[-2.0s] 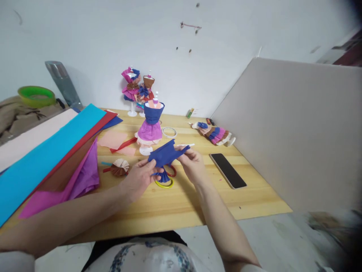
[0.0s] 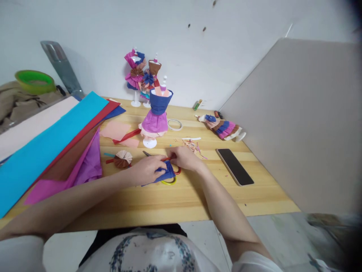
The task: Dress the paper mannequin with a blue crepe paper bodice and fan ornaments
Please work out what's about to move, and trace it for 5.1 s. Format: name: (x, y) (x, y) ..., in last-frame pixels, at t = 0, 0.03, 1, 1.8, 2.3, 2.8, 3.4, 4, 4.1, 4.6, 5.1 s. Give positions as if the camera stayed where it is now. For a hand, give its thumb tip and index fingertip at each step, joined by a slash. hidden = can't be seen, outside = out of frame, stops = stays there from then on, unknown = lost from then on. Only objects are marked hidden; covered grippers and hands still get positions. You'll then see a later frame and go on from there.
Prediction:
blue crepe paper sheet: (162, 175) (162, 175) hidden (119, 149) (140, 152) (149, 164) (156, 158) (153, 160) (153, 160) (157, 162) (156, 160)
red and yellow handled scissors: (169, 165) (169, 165) (179, 163) (193, 151) (167, 165) stops
blue pleated paper fan: (168, 166) (168, 166) hidden hidden hidden (116, 142) stops
right hand: (174, 161)/(170, 161) (174, 161)/(171, 162) (182, 162)/(178, 159) (191, 168)/(179, 146) (170, 163)/(161, 163) (153, 155)/(157, 148) (162, 146)/(164, 146) (157, 149)/(161, 149) (158, 149)/(160, 148) (164, 146)/(166, 148) (173, 144)/(169, 140)

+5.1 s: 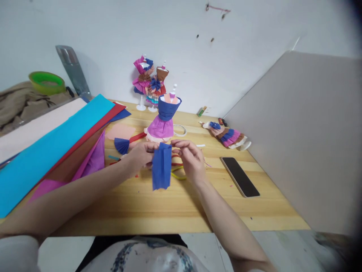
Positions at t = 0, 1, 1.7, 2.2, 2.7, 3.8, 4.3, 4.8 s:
blue crepe paper sheet: (162, 166) (156, 168) (156, 167) (161, 173) (156, 178) (153, 174) (160, 162) (165, 150)
red and yellow handled scissors: (178, 169) (178, 169) (177, 172) (203, 168) (176, 162) (168, 163) (183, 151) (194, 142)
right hand: (180, 151)/(175, 147) (173, 154)/(173, 153) (185, 175)/(179, 169) (185, 173)/(191, 159) (160, 167)/(165, 151) (159, 167)/(156, 149) (170, 159)/(170, 140) (174, 149)/(179, 133)

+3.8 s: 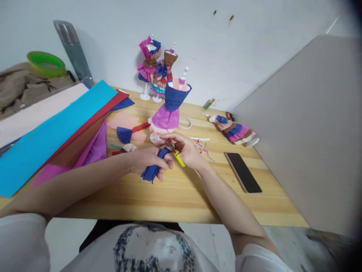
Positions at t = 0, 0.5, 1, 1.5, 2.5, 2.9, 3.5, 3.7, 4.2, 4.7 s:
blue crepe paper sheet: (156, 165) (163, 153) (170, 142) (158, 139) (161, 148) (154, 132) (159, 141) (159, 141) (157, 144) (156, 144)
red and yellow handled scissors: (176, 153) (192, 141) (202, 133) (183, 145) (193, 140) (191, 147) (187, 151) stops
left hand: (170, 171)/(167, 165) (169, 161)/(170, 159) (173, 159)/(172, 149) (168, 135)/(169, 134) (176, 145)/(168, 153) (165, 129)/(163, 140) (167, 143)/(167, 151) stops
right hand: (163, 158)/(159, 140) (175, 150)/(175, 130) (179, 140)/(185, 123) (164, 150)/(168, 136) (171, 151)/(175, 135) (177, 161)/(175, 137) (169, 160)/(168, 144) (169, 159)/(170, 144) (169, 159)/(169, 144) (171, 156)/(172, 148)

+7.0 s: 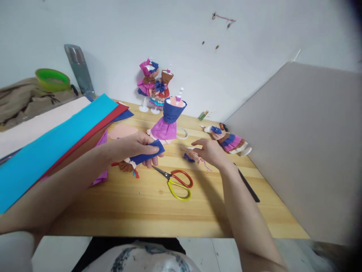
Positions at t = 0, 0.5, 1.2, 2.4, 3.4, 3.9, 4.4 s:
blue crepe paper sheet: (148, 153) (156, 154) (161, 135) (166, 147) (165, 143) (160, 151) (162, 153)
left hand: (162, 153)/(157, 162) (162, 163)/(161, 156) (162, 145)/(157, 144) (164, 139)/(161, 138) (154, 137)/(153, 138) (161, 154)/(161, 148) (153, 153)/(152, 152)
right hand: (195, 148)/(191, 146) (158, 149)/(158, 152) (175, 133)/(170, 130) (173, 142)/(179, 140) (180, 137)/(181, 131) (164, 145)/(161, 143) (166, 147)/(164, 136)

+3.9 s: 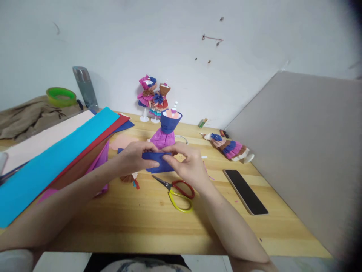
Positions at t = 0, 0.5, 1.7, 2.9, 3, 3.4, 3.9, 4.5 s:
blue crepe paper sheet: (158, 161) (161, 163) (162, 150) (163, 142) (165, 144) (165, 141) (163, 140) (161, 145)
left hand: (160, 165)/(160, 158) (152, 164)/(152, 162) (154, 144)/(149, 142) (160, 135)/(157, 132) (159, 135)/(155, 133) (156, 131)/(153, 130) (151, 130)/(151, 129) (146, 133)/(146, 130)
right hand: (162, 156)/(159, 154) (164, 157)/(162, 146) (179, 138)/(184, 141) (175, 147)/(179, 143) (178, 143)/(181, 144) (180, 134)/(184, 137) (180, 136)/(181, 135) (183, 140)/(184, 139)

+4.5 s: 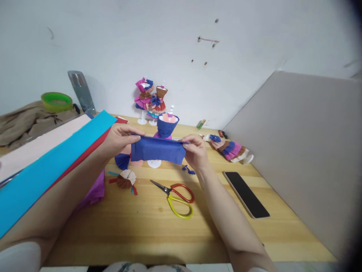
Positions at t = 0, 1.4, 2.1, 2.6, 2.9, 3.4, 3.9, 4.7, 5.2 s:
blue crepe paper sheet: (158, 150) (161, 145) (164, 143) (163, 142) (163, 147) (164, 146) (163, 140) stops
left hand: (142, 138)/(142, 134) (146, 136)/(145, 135) (152, 133)/(152, 132) (152, 132)/(150, 131) (148, 139)/(147, 137) (149, 141)/(149, 137) (154, 134)/(154, 131) (155, 135)/(161, 132) (157, 133)/(158, 132)
right hand: (181, 144)/(181, 143) (181, 138)/(179, 138) (182, 135)/(181, 135) (180, 134)/(180, 134) (179, 142)/(181, 142) (181, 143)/(182, 142) (178, 135)/(177, 134) (173, 133)/(172, 131) (171, 132)/(169, 131)

